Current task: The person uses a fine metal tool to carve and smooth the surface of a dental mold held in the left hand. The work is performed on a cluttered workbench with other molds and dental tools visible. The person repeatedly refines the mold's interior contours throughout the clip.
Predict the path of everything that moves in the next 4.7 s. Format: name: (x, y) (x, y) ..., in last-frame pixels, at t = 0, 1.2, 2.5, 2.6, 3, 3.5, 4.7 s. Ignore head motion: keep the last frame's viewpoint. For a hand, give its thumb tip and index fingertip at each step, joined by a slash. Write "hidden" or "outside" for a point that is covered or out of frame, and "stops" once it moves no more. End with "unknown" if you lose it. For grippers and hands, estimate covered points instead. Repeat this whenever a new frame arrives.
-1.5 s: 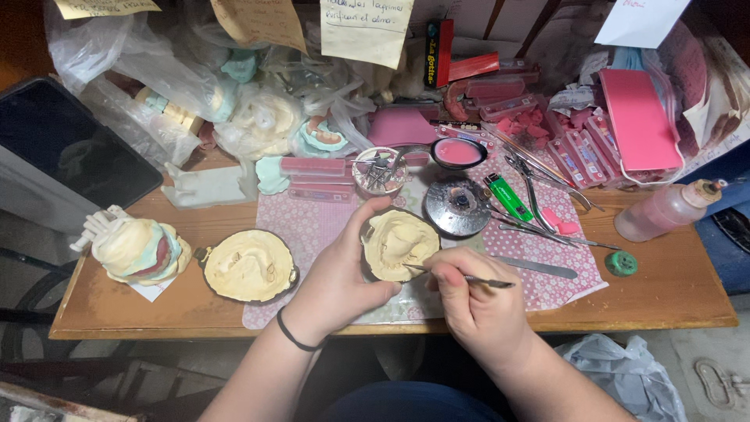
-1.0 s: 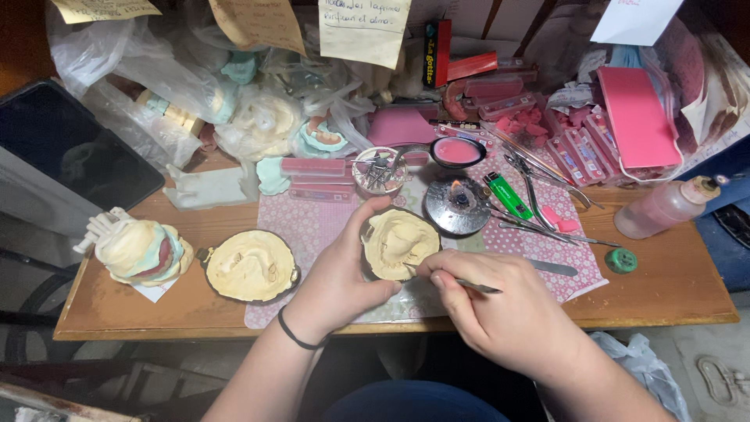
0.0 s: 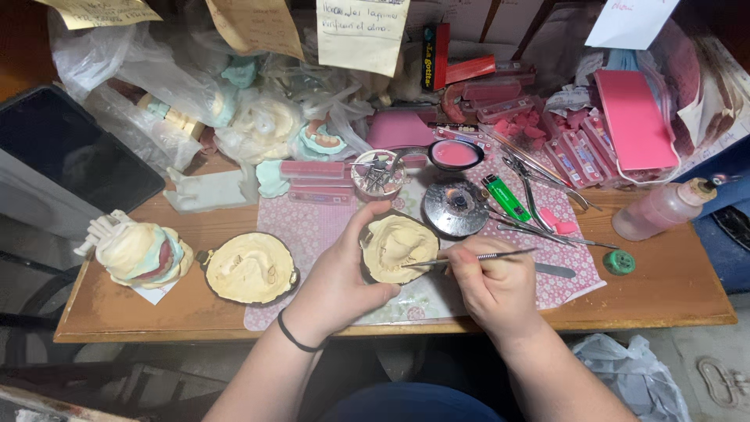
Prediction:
thin metal carving tool: (469, 258) (540, 227) stops
right hand: (454, 243)/(447, 272) (538, 215)/(509, 203) (553, 218)/(517, 209) stops

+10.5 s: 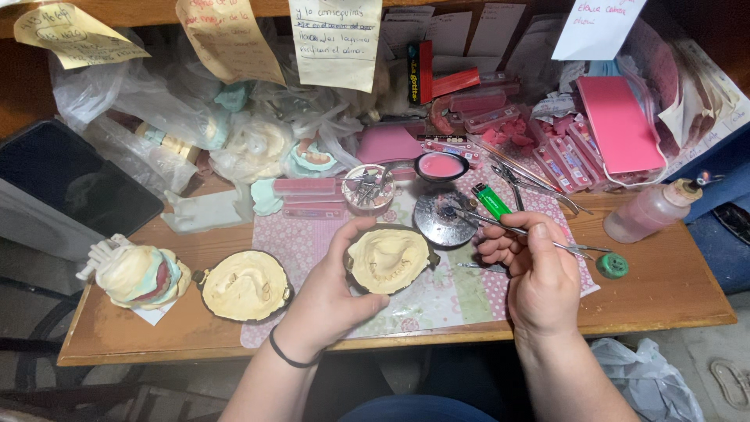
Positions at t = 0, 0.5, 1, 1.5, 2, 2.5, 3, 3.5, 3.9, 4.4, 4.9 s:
thin metal carving tool: (529, 233) (528, 233) (528, 233) (474, 294) (471, 293) (471, 289) (470, 290) (448, 279) (448, 285) (449, 297) (445, 269)
right hand: (537, 225)/(508, 222) (537, 224)/(507, 223) (537, 224)/(508, 223) (486, 291)/(468, 291) (480, 290)/(463, 292) (480, 284)/(465, 288) (474, 285)/(462, 290) (440, 270)/(440, 285) (434, 270)/(426, 285) (437, 294)/(415, 294) (433, 264)/(419, 276)

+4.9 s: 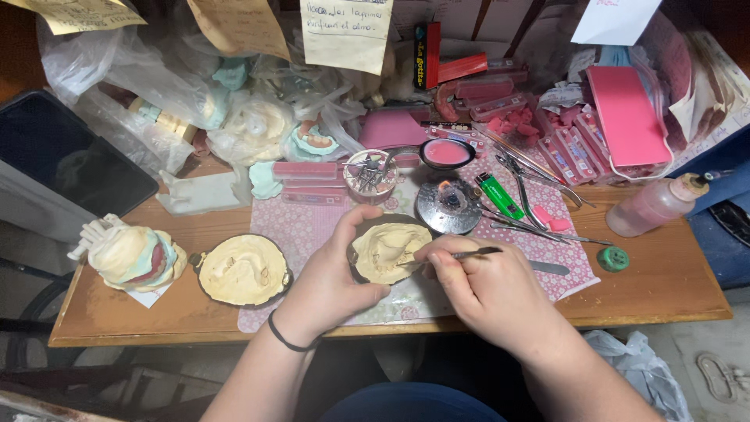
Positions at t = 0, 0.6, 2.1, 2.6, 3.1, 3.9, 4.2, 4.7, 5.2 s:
thin metal carving tool: (450, 258) (462, 260) (500, 263) (532, 224) stops
right hand: (438, 252)/(423, 264) (445, 246)/(434, 272) (500, 253)/(468, 262) (537, 214)/(501, 202) (539, 216)/(509, 208) (551, 215)/(514, 207) (546, 212)/(516, 212) stops

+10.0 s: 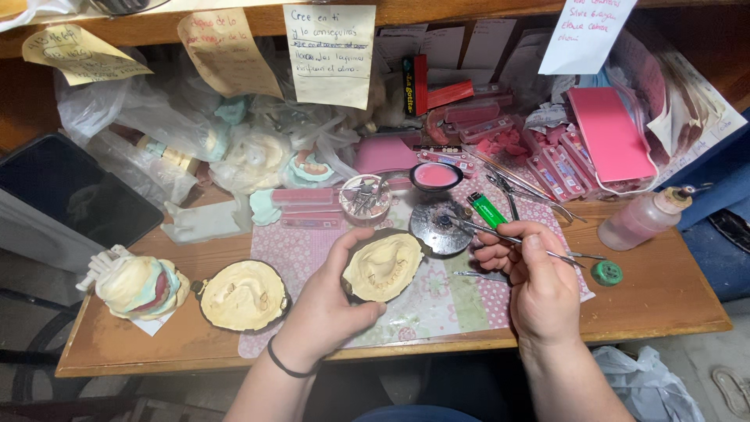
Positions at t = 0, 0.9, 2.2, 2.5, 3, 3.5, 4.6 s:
thin metal carving tool: (526, 243) (527, 243) (528, 243) (527, 243) (527, 242) (528, 242) (476, 292)
right hand: (531, 234)/(504, 233) (531, 234)/(505, 233) (533, 233)/(505, 232) (533, 234)/(506, 232) (533, 234)/(506, 233) (532, 235)/(505, 232) (493, 291)/(474, 286)

